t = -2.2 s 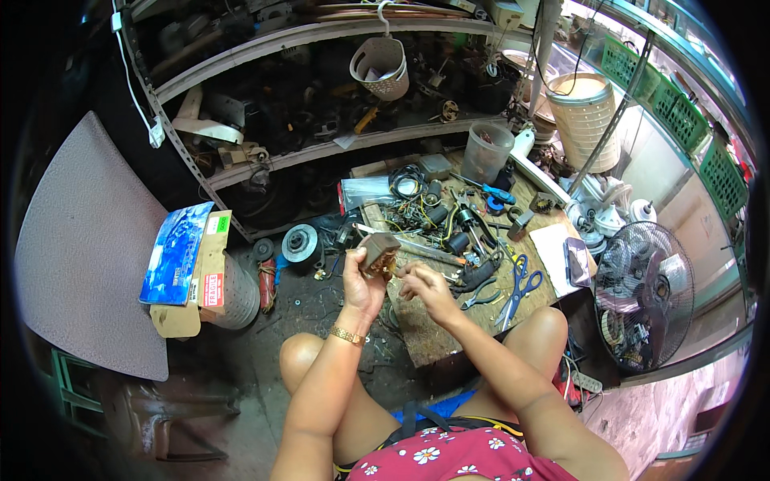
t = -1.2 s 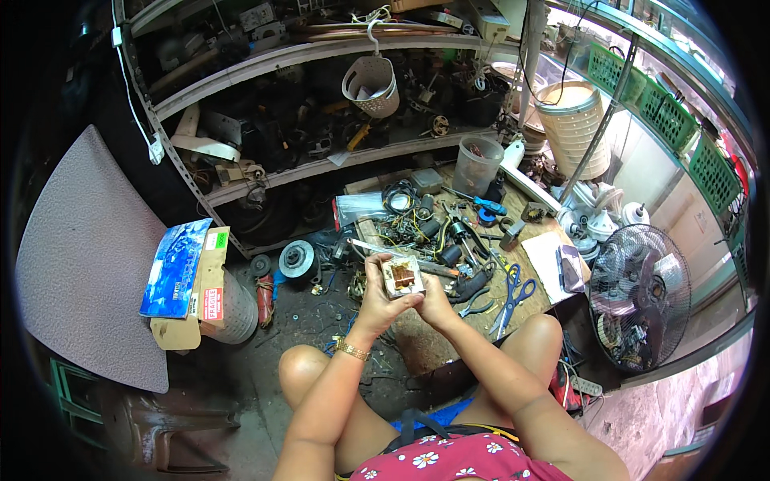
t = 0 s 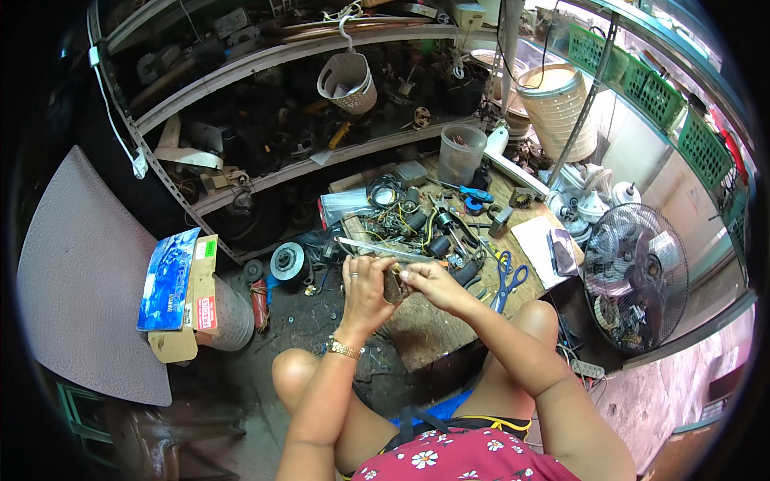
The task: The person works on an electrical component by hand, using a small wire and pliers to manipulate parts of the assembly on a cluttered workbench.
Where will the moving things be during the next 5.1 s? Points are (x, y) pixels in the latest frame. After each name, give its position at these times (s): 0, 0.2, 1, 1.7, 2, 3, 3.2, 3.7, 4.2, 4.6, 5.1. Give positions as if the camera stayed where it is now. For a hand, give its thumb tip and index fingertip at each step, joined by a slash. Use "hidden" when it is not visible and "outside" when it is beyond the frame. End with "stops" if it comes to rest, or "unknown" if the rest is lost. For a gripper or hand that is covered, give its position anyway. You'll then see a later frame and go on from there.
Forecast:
small metal transformer with copper windings: (393, 285) (383, 277) (382, 279) (393, 284) (387, 283) (352, 263) (346, 261) (368, 266) (382, 277) (389, 281) (388, 276)
thin copper wire strand: hidden hidden (383, 250) (387, 257) (384, 262) (391, 283) hidden hidden hidden hidden (407, 289)
left hand: (407, 290)/(391, 257) (408, 289)/(374, 256) (402, 292)/(374, 259) (413, 298)/(391, 268) (401, 290)/(387, 264) (317, 248)/(354, 244) (312, 249)/(340, 243) (380, 283)/(358, 243) (405, 286)/(377, 251) (408, 291)/(387, 254) (406, 283)/(385, 250)
right hand: (398, 275)/(404, 289) (408, 268)/(404, 282) (388, 234)/(382, 245) (387, 260)/(386, 257) (381, 284)/(384, 281) (406, 322)/(398, 318) (398, 327)/(393, 317) (375, 278)/(370, 281) (387, 265)/(397, 267) (394, 276)/(403, 287) (401, 270)/(406, 290)

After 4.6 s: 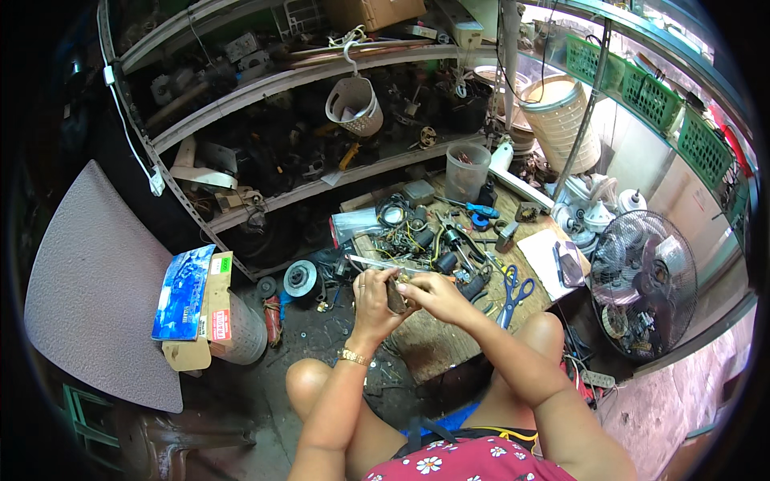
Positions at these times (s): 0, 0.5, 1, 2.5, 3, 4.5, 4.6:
small metal transformer with copper windings: (397, 295) (397, 290) (386, 287) (387, 292) (389, 290) (356, 279) (348, 276)
thin copper wire strand: hidden (414, 302) (400, 277) hidden hidden (379, 282) (381, 285)
left hand: (415, 304)/(394, 269) (414, 296)/(393, 265) (408, 296)/(376, 264) (409, 298)/(385, 273) (413, 299)/(384, 272) (322, 262)/(357, 260) (319, 262)/(353, 259)
right hand: (402, 289)/(411, 300) (408, 284)/(413, 302) (399, 261)/(375, 276) (393, 226)/(394, 260) (378, 217)/(373, 237) (390, 285)/(387, 287) (403, 281)/(396, 285)

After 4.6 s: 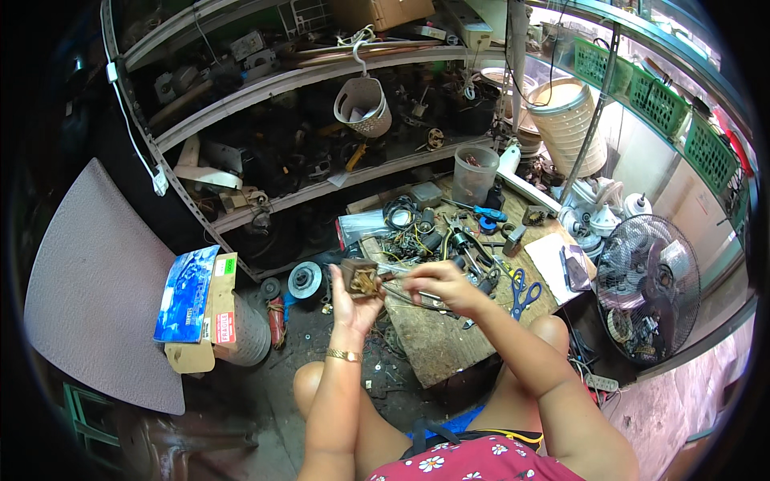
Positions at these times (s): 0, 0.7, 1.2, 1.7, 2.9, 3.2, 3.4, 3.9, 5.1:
small metal transformer with copper windings: (360, 278) (376, 275) (373, 282) (377, 283) (388, 287) (383, 286) (394, 295) (401, 295) (406, 299)
thin copper wire strand: (395, 289) hidden hidden hidden (418, 254) (423, 227) (466, 132) (391, 192) (399, 254)
left hand: (330, 263)/(365, 261) (375, 282)/(365, 254) (373, 295)/(367, 261) (392, 296)/(372, 261) (414, 294)/(381, 263) (406, 292)/(375, 267) (409, 294)/(388, 280) (420, 302)/(395, 282) (426, 308)/(406, 280)
right hand: (418, 285)/(410, 288) (380, 305)/(374, 288) (389, 295)/(383, 297) (396, 305)/(389, 309) (441, 242)/(428, 254) (477, 195)/(435, 209) (508, 163)/(472, 151) (400, 223)/(400, 248) (418, 300)/(417, 294)

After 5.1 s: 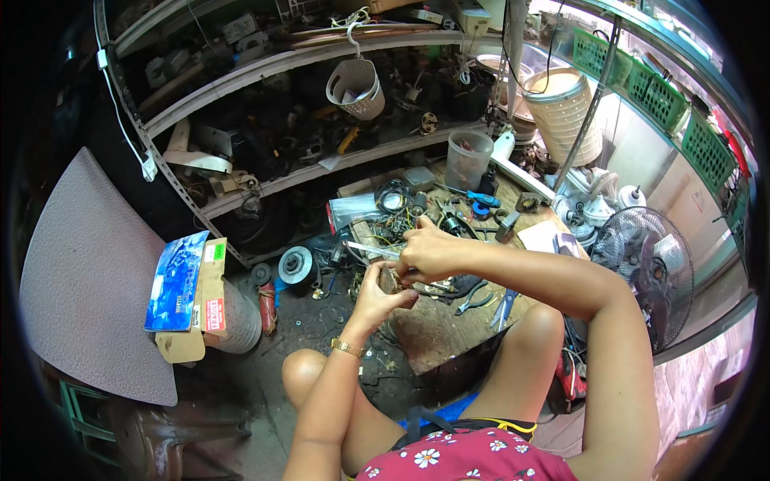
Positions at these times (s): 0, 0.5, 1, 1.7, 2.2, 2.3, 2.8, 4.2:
small metal transformer with copper windings: (395, 285) (392, 286) (399, 296) (396, 287) (395, 286) (393, 284) (395, 284) (420, 312)
thin copper wire strand: (387, 238) (328, 187) hidden hidden hidden hidden hidden hidden
left hand: (415, 293)/(395, 265) (412, 295)/(395, 264) (412, 297)/(402, 267) (410, 288)/(397, 264) (406, 283)/(396, 262) (403, 281)/(395, 260) (393, 273)/(396, 261) (394, 293)/(430, 297)
right hand: (408, 286)/(406, 279) (405, 283)/(398, 278) (397, 284)/(390, 277) (403, 278)/(396, 271) (395, 275)/(389, 268) (393, 276)/(387, 268) (387, 271)/(382, 266) (432, 317)/(433, 327)

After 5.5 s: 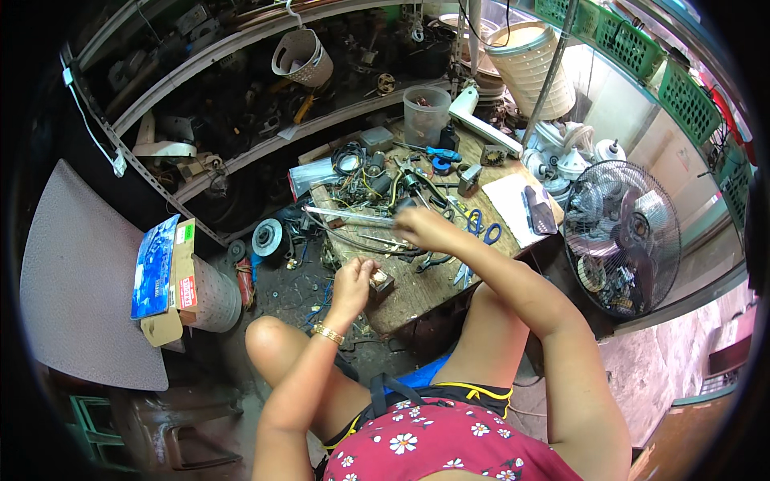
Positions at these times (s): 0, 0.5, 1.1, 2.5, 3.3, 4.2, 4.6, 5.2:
dark-handled cutting pliers: (433, 261) (422, 263) (403, 258) (427, 259) stops
thin copper wire strand: (375, 247) (365, 269) (360, 269) (343, 246) (330, 236) (349, 253) (374, 229) (352, 239)
left hand: (366, 265)/(371, 269) (364, 264)/(361, 264) (359, 257)/(358, 259) (340, 246)/(348, 260) (332, 228)/(327, 226) (299, 224)/(320, 218) (383, 256)/(380, 251) (325, 230)/(350, 228)
right hand: (398, 242)/(394, 236) (441, 266)/(434, 255) (415, 279)/(408, 275) (376, 232)/(373, 182) (388, 307)/(374, 301) (381, 273)/(369, 265) (381, 228)/(389, 222) (354, 258)/(358, 237)

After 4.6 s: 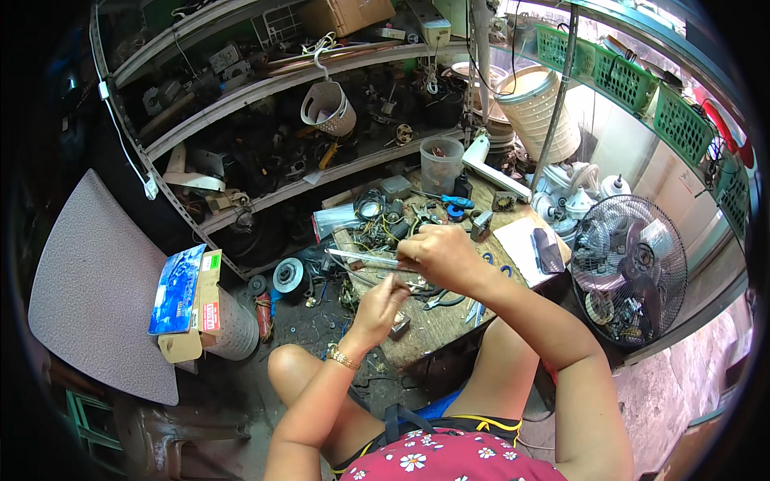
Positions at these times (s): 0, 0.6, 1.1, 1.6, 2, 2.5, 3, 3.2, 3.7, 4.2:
small metal transformer with copper windings: (398, 325) (398, 325) (398, 325) (398, 325) (390, 317) (380, 315) (379, 290) (372, 263) (350, 260) (341, 261)
thin copper wire strand: (398, 267) (377, 276) (381, 257) hidden hidden hidden hidden hidden hidden hidden
left hand: (405, 291)/(402, 287) (353, 266)/(375, 265) (367, 247)/(382, 253) (385, 333)/(366, 298) (398, 336)/(376, 313) (398, 326)/(375, 304) (388, 295)/(375, 275) (355, 258)/(376, 253) (329, 255)/(351, 247) (322, 254)/(348, 248)
right hand: (405, 266)/(412, 261) (379, 292)/(383, 274) (393, 264)/(391, 256) (453, 133)/(452, 123) (404, 300)/(402, 295) (391, 314)/(391, 309) (380, 286)/(381, 282) (368, 236)/(372, 233) (356, 276)/(360, 270) (361, 300)/(361, 295)

